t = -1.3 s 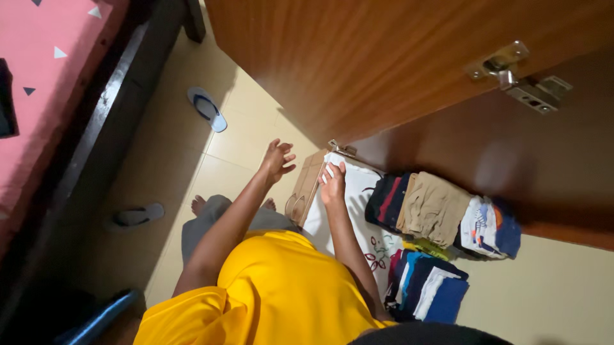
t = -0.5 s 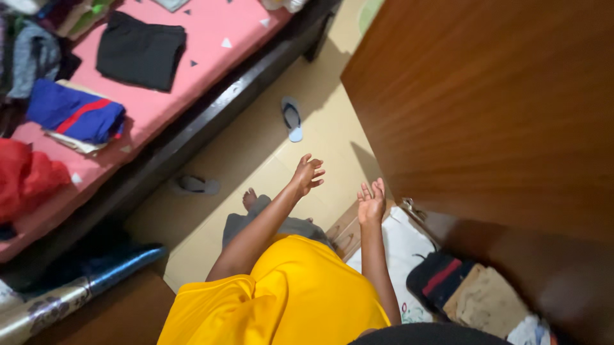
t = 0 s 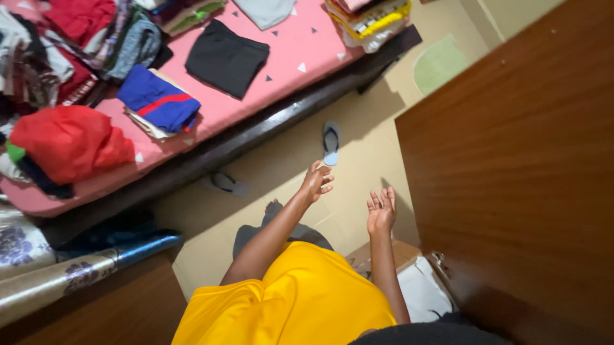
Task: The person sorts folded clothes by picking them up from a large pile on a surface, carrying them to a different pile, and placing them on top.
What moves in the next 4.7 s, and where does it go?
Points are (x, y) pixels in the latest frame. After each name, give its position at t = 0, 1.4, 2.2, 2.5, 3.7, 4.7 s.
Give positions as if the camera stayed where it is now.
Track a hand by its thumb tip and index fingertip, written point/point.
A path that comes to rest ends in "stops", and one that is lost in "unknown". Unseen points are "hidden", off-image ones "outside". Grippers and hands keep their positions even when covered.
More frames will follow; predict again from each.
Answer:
black pinstriped trousers: (226, 58) (226, 58) (226, 58) (226, 58) (226, 74) (238, 77)
left hand: (329, 168)/(319, 161) (229, 124)/(222, 125) (213, 94)/(208, 100) (211, 87)/(206, 96) (184, 92)/(203, 81) (210, 84)/(204, 92)
right hand: (385, 193)/(390, 185) (275, 109)/(282, 100) (246, 64)/(249, 57) (242, 61)/(244, 53) (244, 60)/(247, 47) (243, 60)/(248, 55)

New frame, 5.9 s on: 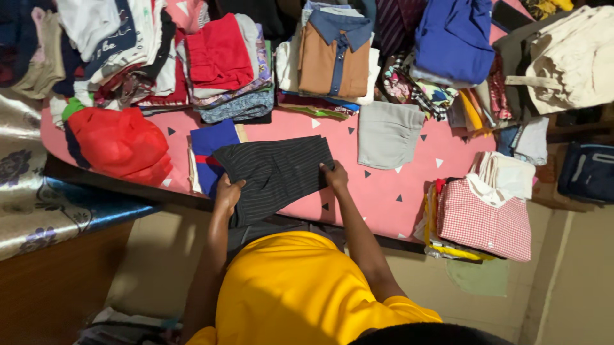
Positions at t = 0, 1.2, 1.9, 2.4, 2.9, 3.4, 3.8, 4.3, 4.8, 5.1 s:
black pinstriped trousers: (273, 175) (302, 176) (302, 172) (300, 174) (296, 174) (298, 173) (300, 173) (298, 175) (273, 177) (271, 176)
left hand: (244, 180)/(240, 168) (261, 175)/(259, 166) (239, 172)/(236, 162) (236, 176)/(235, 162) (231, 175)/(233, 162) (235, 176)/(231, 162) (235, 169)/(232, 164) (235, 173)/(233, 169) stops
right hand: (320, 163)/(328, 164) (348, 190)/(350, 185) (377, 188)/(372, 188) (342, 186)/(345, 190) (349, 190)/(348, 194) (364, 183)/(362, 190) (367, 177)/(385, 175) (368, 176)/(367, 172) (319, 181)/(326, 173) (291, 185)/(298, 175)

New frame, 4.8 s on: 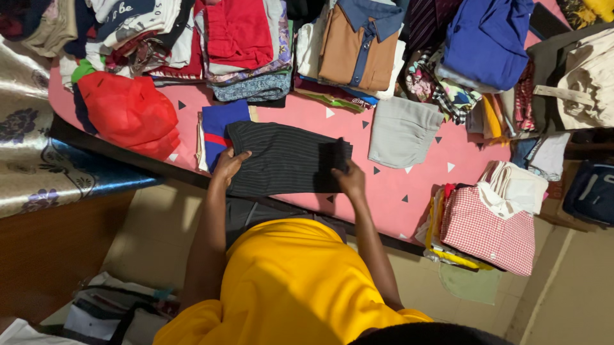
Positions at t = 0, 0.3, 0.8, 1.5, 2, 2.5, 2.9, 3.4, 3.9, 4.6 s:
black pinstriped trousers: (288, 160) (285, 159) (283, 159) (289, 159) (301, 148) (293, 143) (303, 136) (334, 131) (320, 135) (323, 138)
left hand: (249, 153)/(249, 148) (249, 154)/(249, 151) (248, 154)/(248, 151) (253, 152)/(253, 150) (279, 147)/(277, 146) (293, 145)/(293, 141) (304, 141)/(304, 136) (319, 137)/(320, 134) (298, 139)/(293, 139) (301, 119)/(296, 126)
right hand: (333, 170)/(341, 163) (304, 170)/(312, 161) (307, 168)/(313, 158) (331, 167)/(330, 163) (325, 158)/(328, 153) (295, 161)/(303, 141) (294, 160)/(304, 144) (323, 165)/(323, 158) (336, 157)/(345, 147) (308, 164)/(330, 142)

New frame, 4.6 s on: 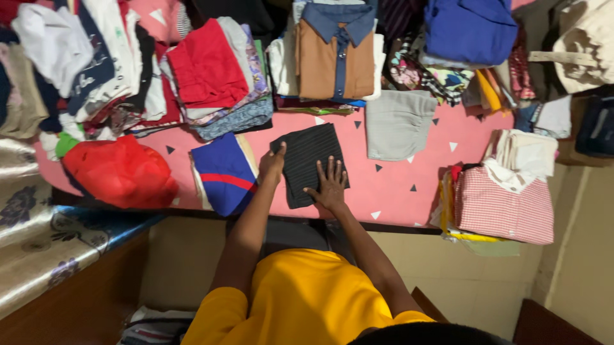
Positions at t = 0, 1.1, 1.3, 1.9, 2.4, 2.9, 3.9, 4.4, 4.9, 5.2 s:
black pinstriped trousers: (311, 164) outside stops
light grey folded garment: (399, 125) (410, 122) (415, 124) (378, 148) (320, 180) (345, 197) (320, 184) (317, 185) (314, 187) (313, 191)
left hand: (285, 144)/(281, 151) (277, 160)/(267, 154) (275, 160)/(267, 155) (287, 161)/(284, 156) (281, 174)/(299, 166) (327, 205)/(323, 180) (299, 184)/(290, 175) (302, 178)/(294, 182) (299, 183)/(293, 190) (299, 185)/(288, 186)
right hand: (303, 189)/(320, 160) (380, 136)/(395, 116) (388, 132)/(398, 116) (395, 159)/(389, 141) (345, 189)/(336, 171) (365, 192)/(365, 184) (344, 168)/(350, 155) (315, 200)/(317, 173) (315, 208)/(316, 178) (332, 172)/(342, 152)

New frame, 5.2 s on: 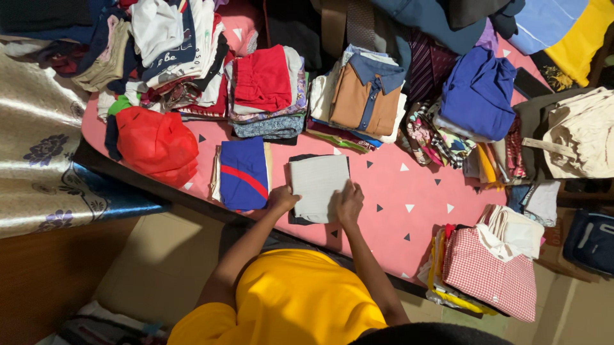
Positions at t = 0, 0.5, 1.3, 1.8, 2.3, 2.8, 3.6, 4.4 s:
left hand: (301, 197)/(291, 197) (301, 195)/(293, 192) (314, 214)/(311, 173) (316, 213)/(310, 174) (314, 191)/(310, 173) (283, 177)/(276, 162) (239, 162)/(230, 150) (190, 141)/(177, 129)
right hand: (335, 190)/(348, 175) (344, 190)/(349, 194) (322, 203)/(342, 178) (322, 203)/(343, 176) (323, 192)/(330, 175) (291, 186)/(294, 168) (243, 175)/(233, 157) (188, 149)/(173, 134)

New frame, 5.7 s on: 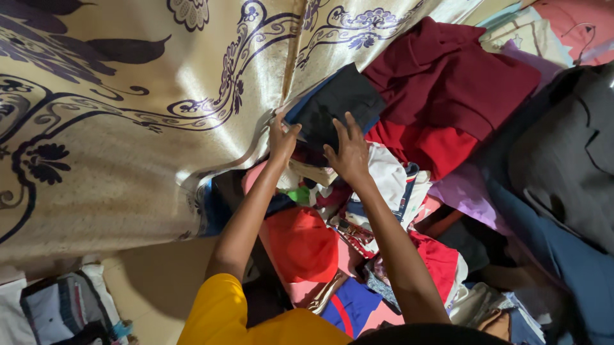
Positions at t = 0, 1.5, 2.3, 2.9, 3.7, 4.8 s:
stack of black and navy folded clothes: (336, 107) (346, 90) (345, 83) (348, 81) (348, 83) (351, 78)
left hand: (299, 125)/(284, 112) (325, 103)/(317, 97) (322, 95)/(300, 96) (322, 85)/(312, 89) (318, 92)/(301, 99) (316, 89)/(303, 97)
right hand: (327, 148)/(337, 119) (324, 135)/(341, 109) (351, 117)/(362, 111) (355, 115)/(354, 114) (354, 117)/(345, 118) (356, 115)/(349, 111)

